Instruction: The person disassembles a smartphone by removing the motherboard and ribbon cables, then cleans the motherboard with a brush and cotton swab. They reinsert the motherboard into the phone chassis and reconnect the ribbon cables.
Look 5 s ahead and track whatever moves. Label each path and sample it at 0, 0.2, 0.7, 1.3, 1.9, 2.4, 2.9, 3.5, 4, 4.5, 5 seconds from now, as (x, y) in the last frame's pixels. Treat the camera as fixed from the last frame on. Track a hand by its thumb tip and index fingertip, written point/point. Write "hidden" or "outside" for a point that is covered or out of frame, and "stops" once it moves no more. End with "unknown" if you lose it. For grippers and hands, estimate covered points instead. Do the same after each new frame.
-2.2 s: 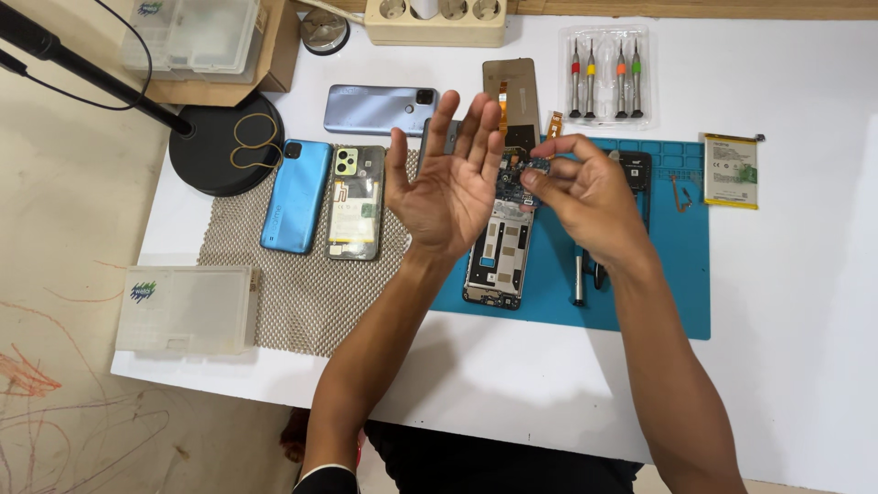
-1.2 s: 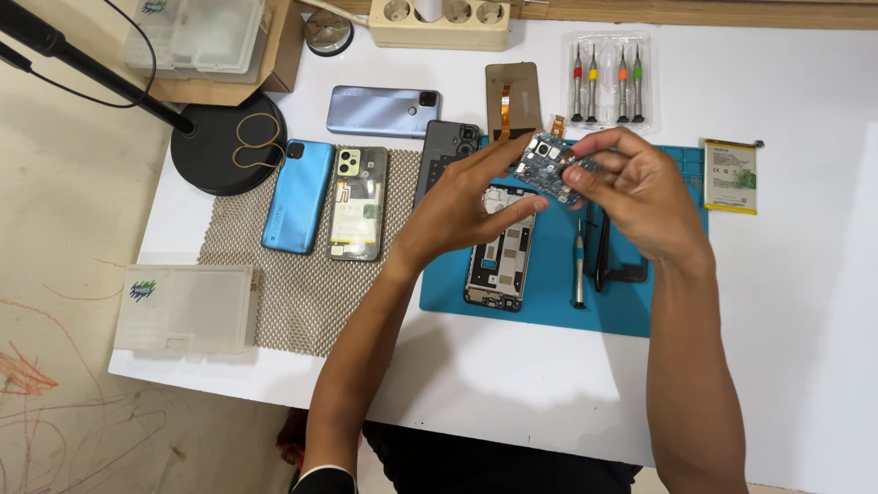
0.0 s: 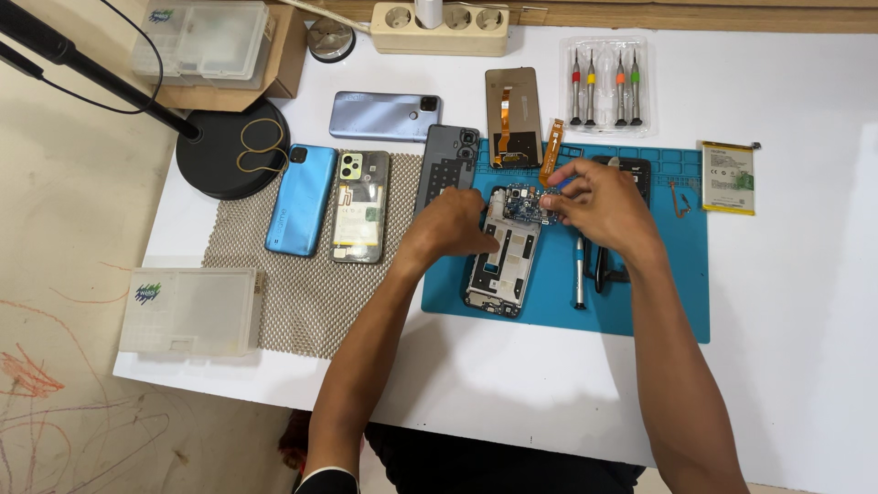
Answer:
blue phone motherboard: (530, 206) (529, 198) (550, 172) (555, 174) (560, 172) (569, 166) (574, 167) (581, 152) (592, 146) (591, 142) (571, 149)
open phone chassis: (506, 252) (505, 246) (531, 222) (538, 228) (547, 221) (555, 217) (553, 218) (541, 204) (536, 197) (539, 198) (541, 202)
left hand: (485, 246)/(473, 222) (497, 225)/(483, 209) (521, 218)/(523, 177) (536, 265)/(545, 154) (530, 239)/(536, 148) (527, 229)/(520, 131) (522, 224)/(527, 147) (513, 210)/(516, 140) (508, 201)/(505, 130) (508, 203)/(507, 133) (511, 206)/(512, 133)
right hand: (542, 205)/(553, 189) (547, 196)/(557, 182) (568, 168)/(569, 154) (569, 168)/(568, 153) (577, 166)/(586, 147) (596, 160)/(607, 145) (608, 158)/(614, 141) (619, 155)/(640, 142) (609, 176)/(612, 202) (605, 171)/(611, 195) (614, 143)/(627, 134)

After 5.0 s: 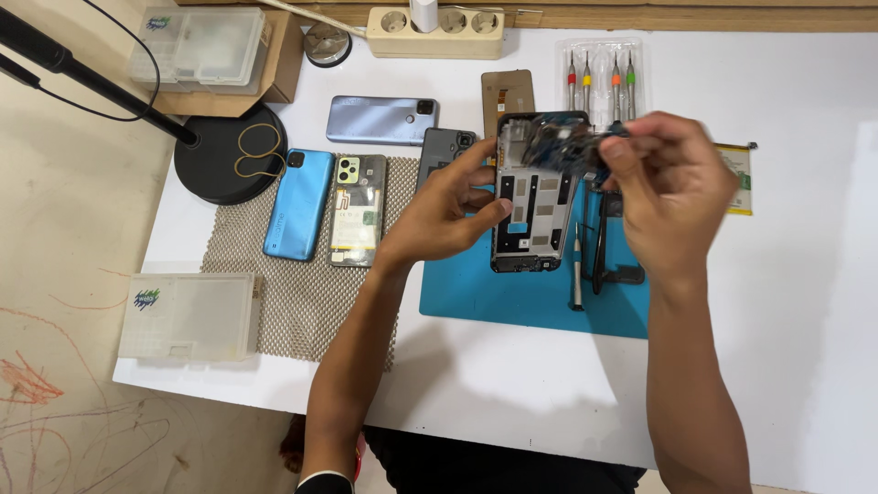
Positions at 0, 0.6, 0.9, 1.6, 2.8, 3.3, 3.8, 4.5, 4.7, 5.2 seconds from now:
blue phone motherboard: (567, 147) (554, 162) (560, 165) (563, 168) (562, 167) (558, 169) (554, 170) (550, 175) (541, 174) (534, 165)
open phone chassis: (535, 196) (549, 215) (555, 218) (559, 221) (558, 217) (557, 221) (545, 222) (540, 226) (532, 222) (531, 215)
left hand: (508, 204)/(509, 132) (528, 218)/(524, 142) (533, 221)/(529, 147) (538, 213)/(537, 152) (536, 211)/(537, 154) (537, 198)/(542, 166) (520, 171)/(535, 177) (528, 176)/(536, 172) (540, 184)/(534, 167) (532, 174)/(528, 156)
right hand: (609, 140)/(622, 131) (585, 145)/(593, 139) (585, 150)/(596, 141) (589, 155)/(601, 138) (586, 156)/(601, 138) (585, 157)/(592, 137) (573, 200)/(587, 127) (567, 182)/(571, 159) (563, 184)/(569, 160) (582, 177)/(567, 158)

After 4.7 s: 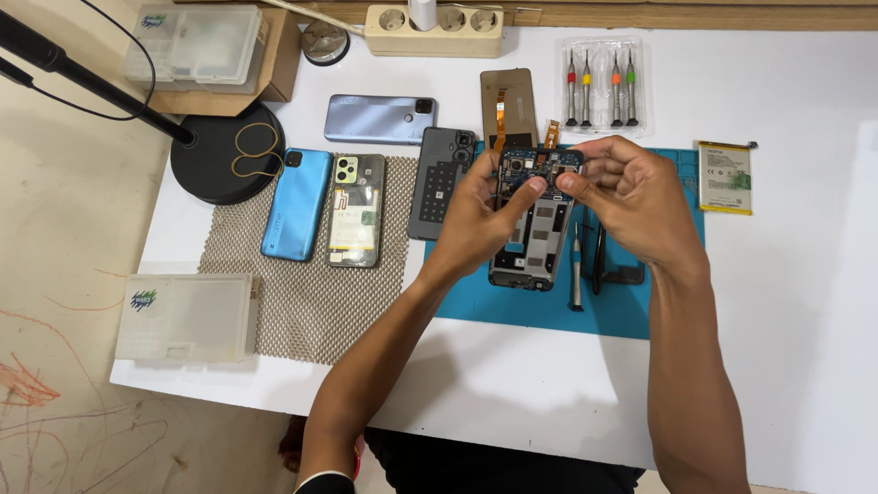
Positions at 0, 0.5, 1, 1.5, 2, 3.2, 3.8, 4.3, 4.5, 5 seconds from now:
blue phone motherboard: (540, 174) (534, 164) (520, 167) (520, 171) (512, 169) (520, 177) (525, 181) (529, 187) stops
open phone chassis: (532, 222) (530, 215) (523, 221) (519, 223) (515, 221) (516, 223) (513, 219) (519, 207) stops
left hand: (540, 184)/(534, 167) (532, 174)/(528, 156) (536, 175)/(538, 165) (541, 178)/(535, 165) (532, 173)/(524, 168) (542, 180)/(526, 178) (546, 187)/(528, 171) (551, 195)/(533, 178) stops
right hand: (563, 184)/(569, 160) (582, 177)/(567, 158) (569, 173)/(562, 153) (572, 167)/(568, 157) (570, 179)/(566, 168) (566, 166)/(577, 153) (568, 171)/(571, 153) (574, 176)/(567, 157) stops

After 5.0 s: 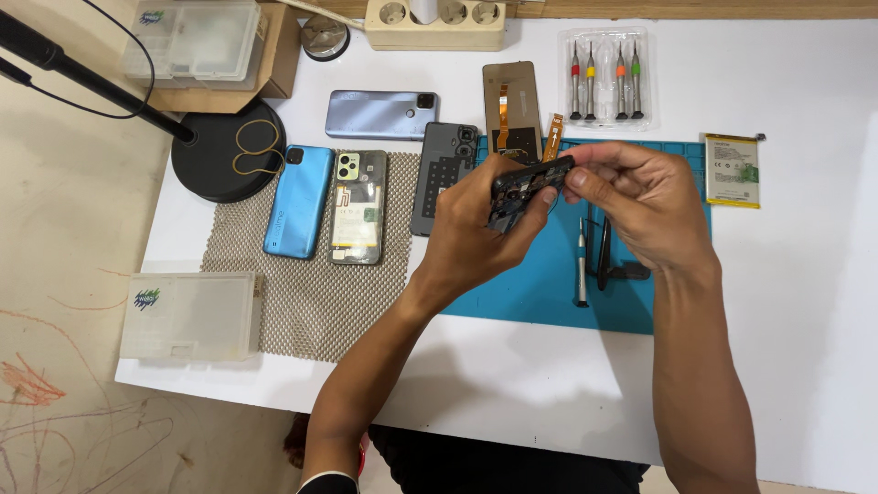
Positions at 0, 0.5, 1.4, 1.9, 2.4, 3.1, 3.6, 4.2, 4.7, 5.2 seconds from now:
blue phone motherboard: (530, 187) (532, 189) (504, 165) (505, 163) (495, 157) (502, 163) (507, 168) (516, 176) (517, 178) (524, 181)
open phone chassis: (519, 203) (521, 206) (508, 222) (510, 220) (505, 214) (510, 219) (512, 222) (512, 229) stops
left hand: (551, 195)/(530, 181) (551, 198)/(530, 182) (527, 172)/(514, 170) (527, 168)/(517, 168) (517, 159)/(505, 160) (527, 168)/(513, 162) (532, 173)/(512, 175) (541, 185)/(528, 175) (542, 187)/(531, 175) (546, 196)/(533, 183)
right hand: (577, 175)/(567, 157) (574, 172)/(566, 160) (560, 193)/(547, 175) (557, 198)/(549, 176) (553, 210)/(541, 192) (547, 182)/(541, 188) (548, 179)/(549, 184) (564, 179)/(558, 186) (568, 182)/(560, 187) (570, 187)/(567, 187)

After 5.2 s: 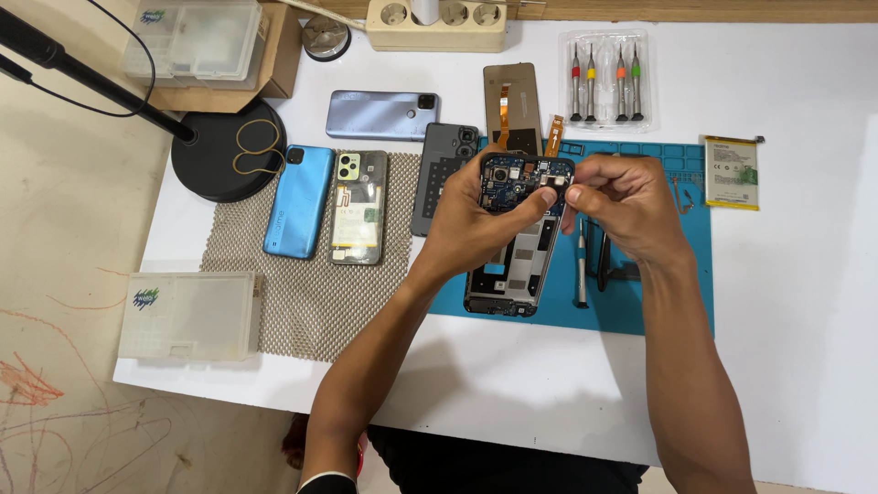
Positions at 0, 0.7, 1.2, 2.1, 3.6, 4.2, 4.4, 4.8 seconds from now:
blue phone motherboard: (525, 182) (521, 183) (517, 179) (522, 178) (539, 197) (558, 229) stops
black-handled brush: (604, 258) (604, 258) (604, 258) (604, 258) (604, 258) (624, 226) (634, 228) (633, 197)
left hand: (548, 197)/(535, 184) (549, 200)/(535, 173) (545, 195)/(531, 172) (545, 193)/(532, 169) (510, 212)/(524, 176) (525, 230)/(537, 195) (534, 235)/(540, 195) (510, 282)/(531, 201)
right hand: (571, 188)/(568, 188) (565, 187)/(562, 191) (565, 188)/(554, 191) (564, 180)/(562, 193) (619, 191)/(625, 181) (618, 227)/(636, 205) (627, 226)/(647, 206) (630, 212)/(649, 204)

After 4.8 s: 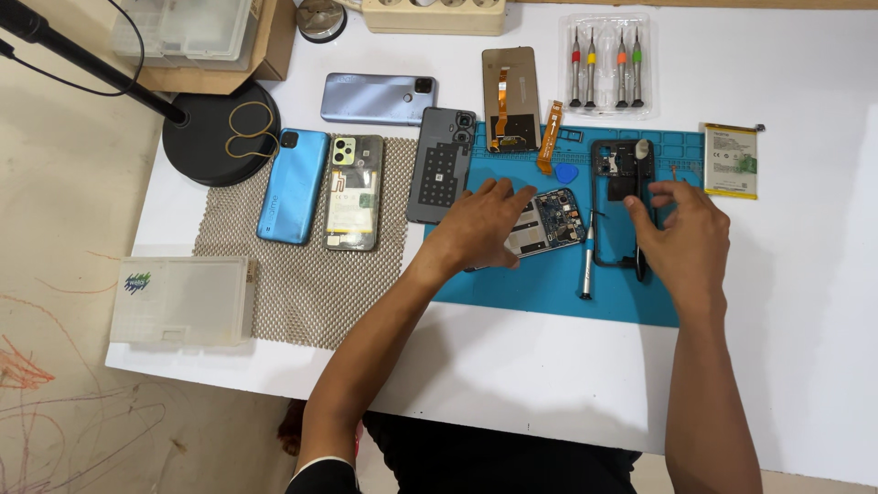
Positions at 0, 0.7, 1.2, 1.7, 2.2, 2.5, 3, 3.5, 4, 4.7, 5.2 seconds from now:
orange ribbon cable: (550, 137) (550, 137) (550, 137) (550, 137) (550, 137) (550, 137) (550, 137) (548, 132) (569, 135) (546, 209) (537, 211)
left hand: (508, 270)/(531, 189) (507, 266)/(533, 187) (512, 261)/(548, 202) (510, 265)/(535, 197) (513, 261)/(527, 189) (491, 183)/(492, 163) (485, 195)/(498, 194) (552, 174)/(534, 183) (535, 167)/(530, 168) (510, 225)/(507, 219) (502, 226)/(506, 209)
right hand: (630, 201)/(650, 193) (574, 233)/(566, 242) (576, 229)/(568, 238) (578, 231)/(569, 240) (577, 226)/(571, 234) (563, 240)/(576, 217) (553, 261)/(574, 205) (603, 210)/(603, 180) (592, 204)/(590, 192) (591, 200)/(579, 194) (583, 205)/(576, 194)

